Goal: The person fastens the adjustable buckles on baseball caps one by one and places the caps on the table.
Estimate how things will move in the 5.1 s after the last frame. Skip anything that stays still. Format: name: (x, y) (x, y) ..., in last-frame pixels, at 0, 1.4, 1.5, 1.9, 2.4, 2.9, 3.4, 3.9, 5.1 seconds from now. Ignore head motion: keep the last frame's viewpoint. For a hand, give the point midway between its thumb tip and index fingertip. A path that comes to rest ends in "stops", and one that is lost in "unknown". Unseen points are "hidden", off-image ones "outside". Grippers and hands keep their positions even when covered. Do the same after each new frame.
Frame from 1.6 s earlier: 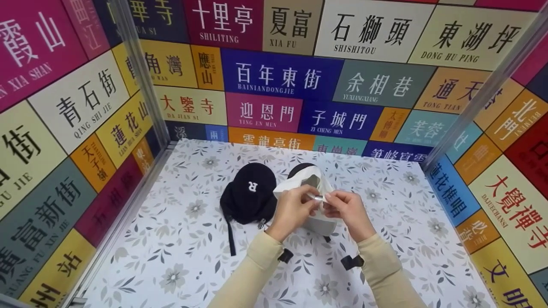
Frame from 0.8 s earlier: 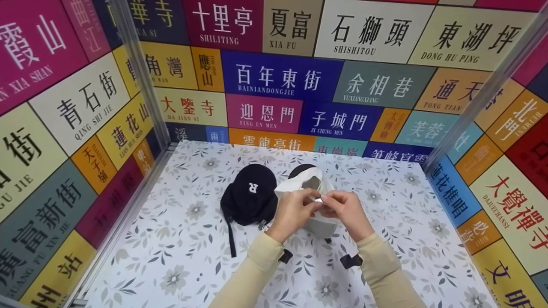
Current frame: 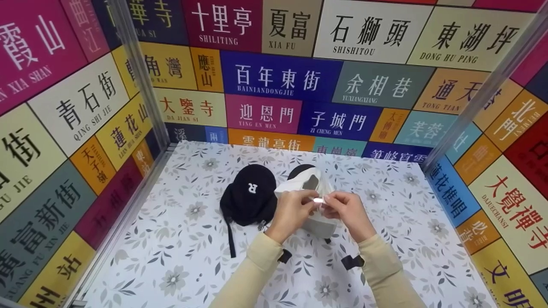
white baseball cap: (313, 196) (314, 196) (314, 196) (314, 197) (314, 197) (313, 196) (311, 195) (312, 195) (305, 188)

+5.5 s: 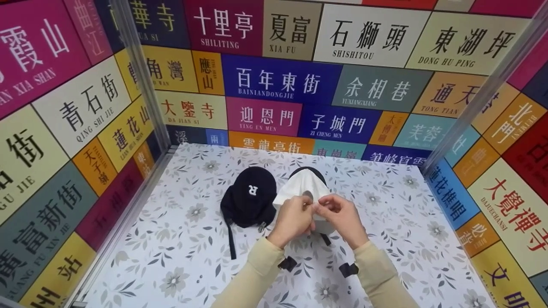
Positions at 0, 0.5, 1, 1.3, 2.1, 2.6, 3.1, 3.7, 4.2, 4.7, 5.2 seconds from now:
white baseball cap: (307, 190) (309, 195) (304, 201) (302, 202) (361, 153) (369, 175) (361, 195) (359, 194) (365, 193) stops
brown baseball cap: (315, 172) (315, 172) (315, 172) (315, 172) (315, 172) (315, 172) (315, 172) (315, 172) (315, 172) (315, 172) (306, 178)
left hand: (322, 203) (321, 205) (321, 213) (320, 213) (331, 207) (330, 209) (332, 210) (328, 208) (328, 196) (317, 198) (314, 199)
right hand: (323, 200) (333, 171) (315, 172) (318, 176) (370, 126) (379, 152) (370, 191) (364, 204) (367, 179) (326, 175) (314, 204)

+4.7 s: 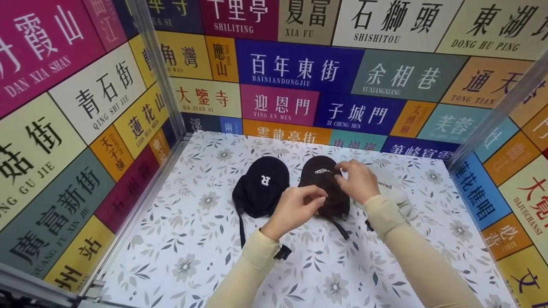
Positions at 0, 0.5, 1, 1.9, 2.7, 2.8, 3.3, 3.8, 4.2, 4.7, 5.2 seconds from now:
brown baseball cap: (325, 184) (322, 183) (321, 183) (324, 170) (325, 197) (325, 201) (319, 202) (318, 200) (319, 198) stops
left hand: (330, 194) (326, 194) (323, 194) (317, 193) (321, 189) (323, 192) (329, 215) (332, 218) (336, 207) (332, 202) (331, 201)
right hand: (341, 169) (327, 198) (329, 194) (336, 148) (333, 161) (331, 166) (326, 170) (325, 168) (332, 166) (338, 196) (334, 203)

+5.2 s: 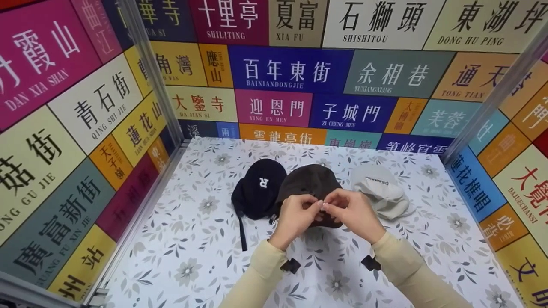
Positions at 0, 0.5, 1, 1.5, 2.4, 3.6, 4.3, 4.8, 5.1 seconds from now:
left hand: (327, 199) (320, 195) (317, 188) (318, 188) (322, 190) stops
right hand: (330, 201) (343, 193) (348, 196) (347, 197) (340, 198) (336, 200) stops

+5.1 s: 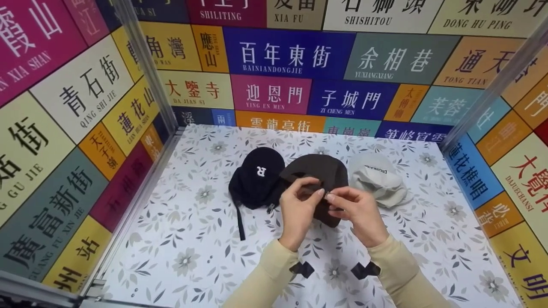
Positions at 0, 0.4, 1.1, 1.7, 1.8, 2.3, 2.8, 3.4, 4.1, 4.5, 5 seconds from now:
left hand: (325, 182) (323, 182) (329, 186) (329, 189) (329, 188) (327, 190) stops

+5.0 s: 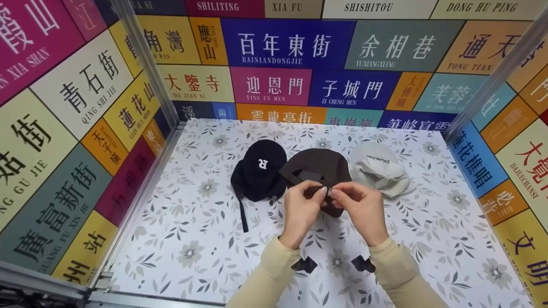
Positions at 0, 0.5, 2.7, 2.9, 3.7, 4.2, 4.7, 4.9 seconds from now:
left hand: (329, 183) (331, 178) (339, 191) (337, 191) (336, 188) (336, 188) (344, 195) (342, 193)
right hand: (339, 187) (345, 185) (348, 189) (347, 189) (346, 189) (345, 193) stops

